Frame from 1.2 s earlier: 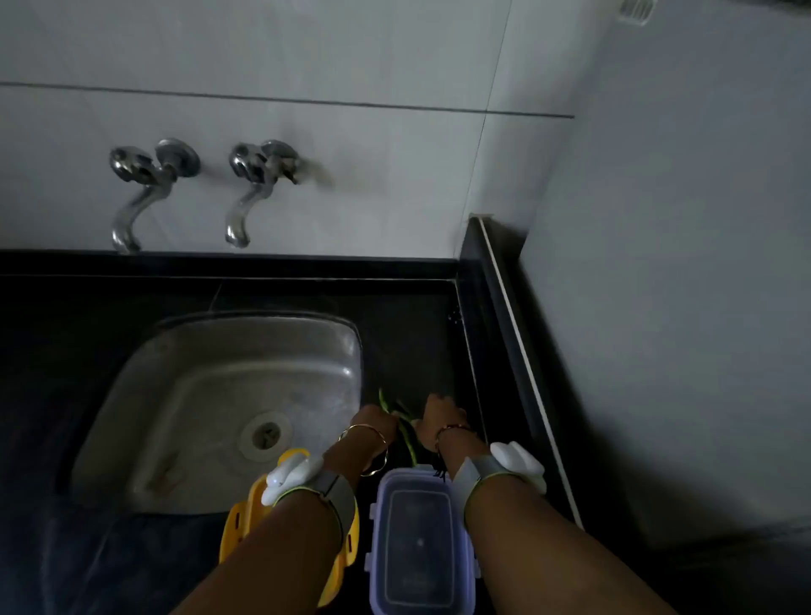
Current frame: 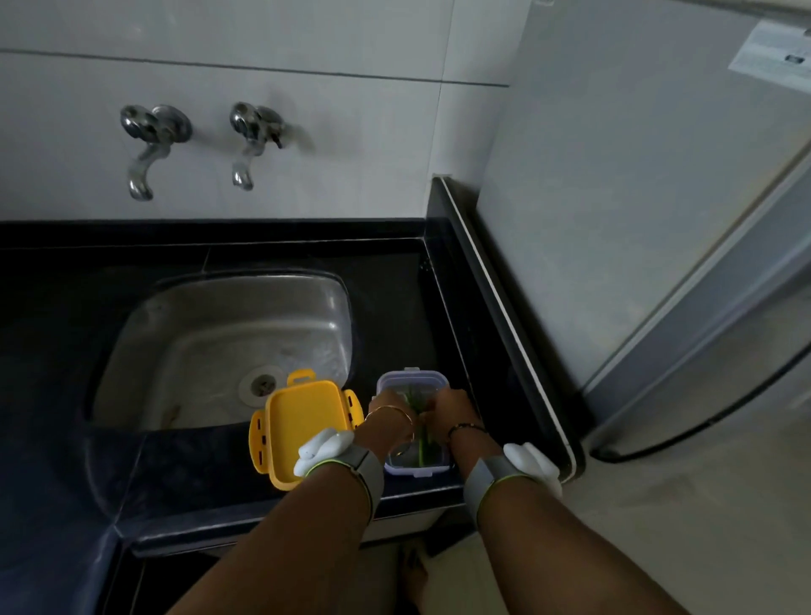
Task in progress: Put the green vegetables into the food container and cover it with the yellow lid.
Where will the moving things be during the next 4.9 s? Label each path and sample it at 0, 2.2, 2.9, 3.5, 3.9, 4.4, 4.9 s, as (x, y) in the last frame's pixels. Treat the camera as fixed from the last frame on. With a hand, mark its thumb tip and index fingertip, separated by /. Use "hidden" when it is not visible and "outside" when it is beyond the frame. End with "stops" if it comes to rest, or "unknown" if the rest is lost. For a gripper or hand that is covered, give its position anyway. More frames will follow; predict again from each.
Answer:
translucent purple food container: (414, 422) (414, 422) (414, 422) (414, 422) (389, 464) (390, 462) (391, 417)
yellow lid: (304, 425) (414, 416) (410, 419) (408, 415) (408, 417) (410, 413) (398, 378)
left hand: (409, 402)/(404, 404) (386, 418)/(364, 426) (366, 414)/(351, 406) (365, 407)/(353, 402) (362, 406)/(353, 406) (363, 398)/(359, 397) (358, 380)/(344, 378)
right hand: (427, 413)/(429, 416) (441, 404)/(465, 419) (441, 410)/(454, 411) (426, 404)/(454, 408) (427, 409)/(453, 411) (419, 411)/(446, 371) (385, 369)/(441, 361)

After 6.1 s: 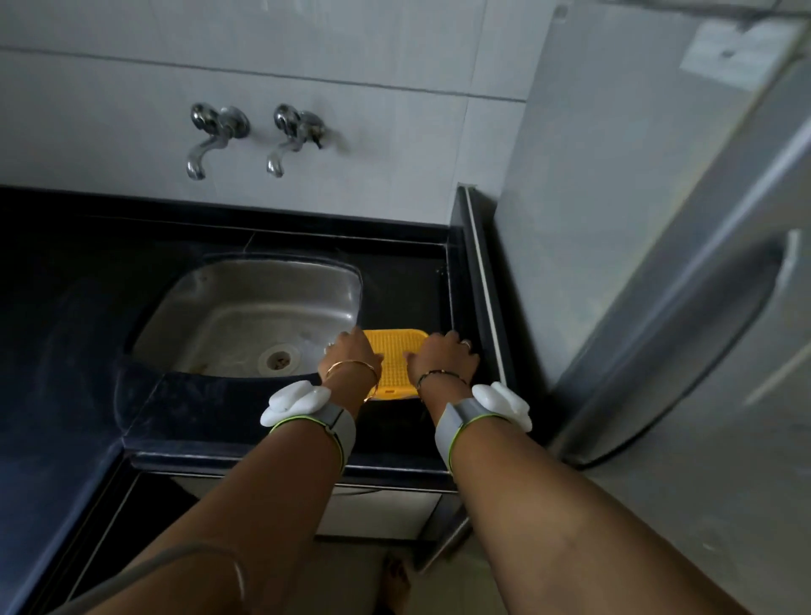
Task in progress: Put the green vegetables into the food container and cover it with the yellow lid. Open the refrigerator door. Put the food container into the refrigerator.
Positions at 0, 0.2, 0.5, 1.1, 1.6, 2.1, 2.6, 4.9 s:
translucent purple food container: (394, 383) (394, 383) (394, 383) (394, 383) (394, 383) (394, 383) (392, 377) (603, 337)
yellow lid: (394, 363) (394, 363) (394, 363) (394, 363) (394, 363) (394, 363) (392, 360) (601, 331)
gray refrigerator door: (722, 368) (722, 368) outside outside outside outside stops
left hand: (382, 355)/(359, 341) (453, 356)/(436, 352) (646, 361)/(625, 324) outside/(777, 497) outside (524, 435)/(496, 428) (384, 340)/(368, 326) (592, 331)/(557, 324)
right hand: (408, 347)/(438, 341) (467, 355)/(483, 345) (712, 367)/(775, 360) outside unknown

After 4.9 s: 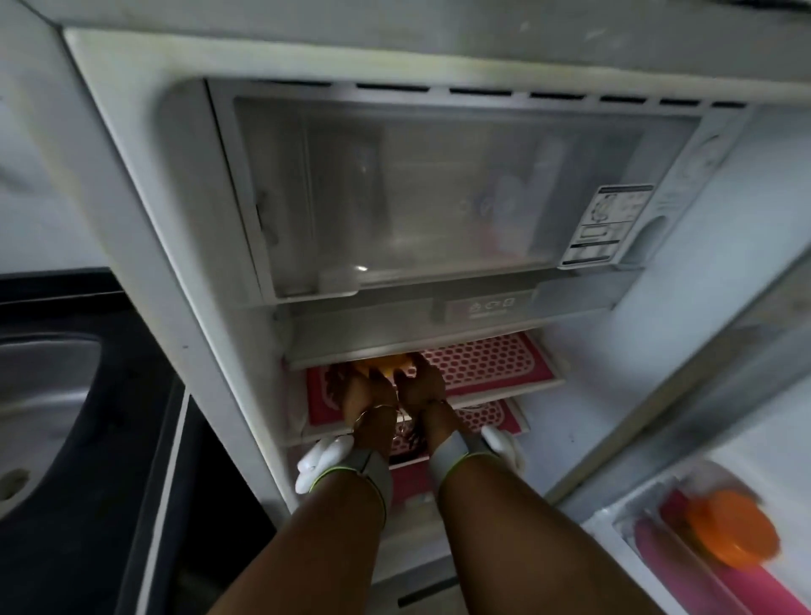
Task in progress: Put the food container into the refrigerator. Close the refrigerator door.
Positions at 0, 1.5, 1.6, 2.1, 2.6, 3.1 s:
translucent purple food container: (383, 373) (388, 393) (388, 393) (388, 393) hidden hidden
gray refrigerator door: (729, 507) outside outside outside outside (540, 467)

